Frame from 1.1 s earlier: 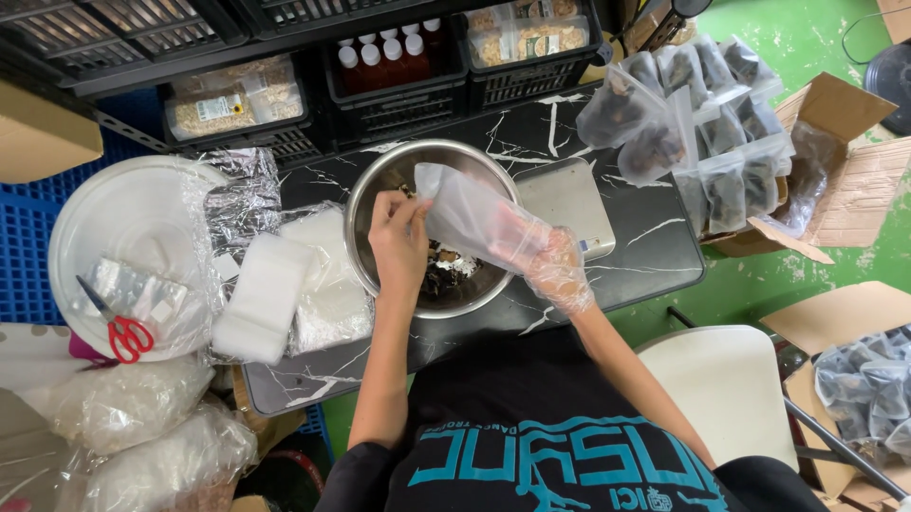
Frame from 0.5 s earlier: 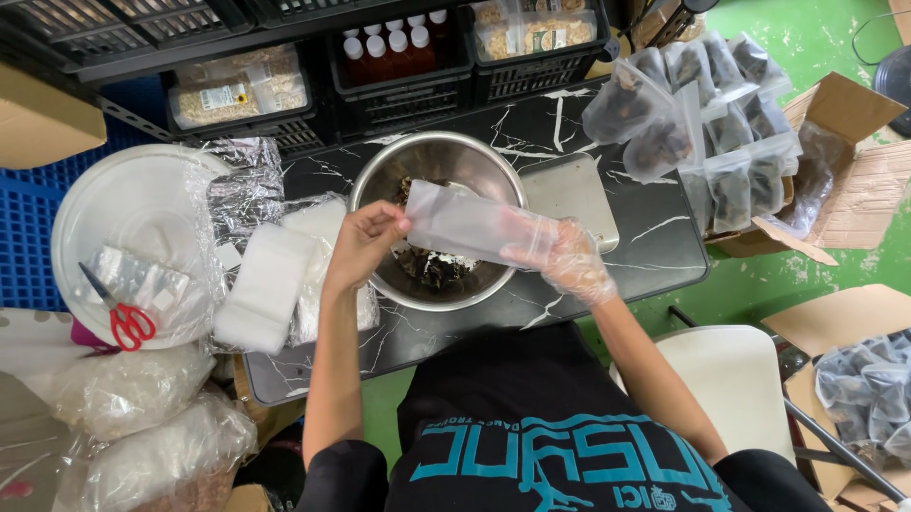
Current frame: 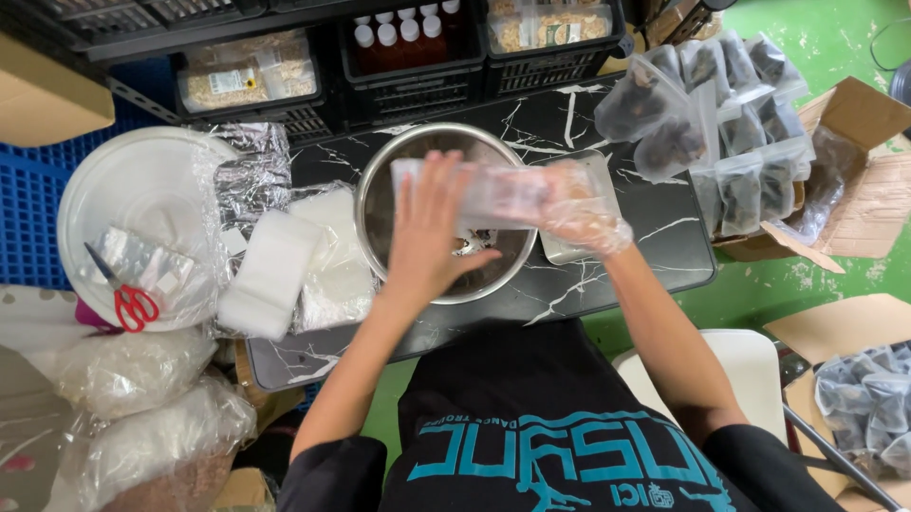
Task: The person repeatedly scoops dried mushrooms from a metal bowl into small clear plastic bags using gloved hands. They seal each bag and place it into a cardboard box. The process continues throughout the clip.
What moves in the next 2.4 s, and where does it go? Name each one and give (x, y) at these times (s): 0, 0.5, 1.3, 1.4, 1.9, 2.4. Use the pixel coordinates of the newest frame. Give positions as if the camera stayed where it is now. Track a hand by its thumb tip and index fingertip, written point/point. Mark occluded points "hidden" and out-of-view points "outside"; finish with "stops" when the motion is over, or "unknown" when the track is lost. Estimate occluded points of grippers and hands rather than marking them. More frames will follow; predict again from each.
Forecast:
clear plastic pouch: (473, 195) (323, 230) (411, 229) (410, 232) (389, 248) (406, 263)
handful of dried mushrooms: hidden hidden (421, 203) (408, 222) (376, 253) (388, 251)
left hand: (492, 244)/(462, 162) (384, 243)/(288, 200) (451, 250)/(385, 183) (451, 251)/(379, 184) (439, 263)/(339, 207) (454, 274)/(359, 218)
right hand: (502, 196)/(493, 169) (432, 197)/(421, 168) (424, 234)/(408, 196) (421, 228)/(408, 208) (407, 184)/(409, 178) (431, 243)/(418, 222)

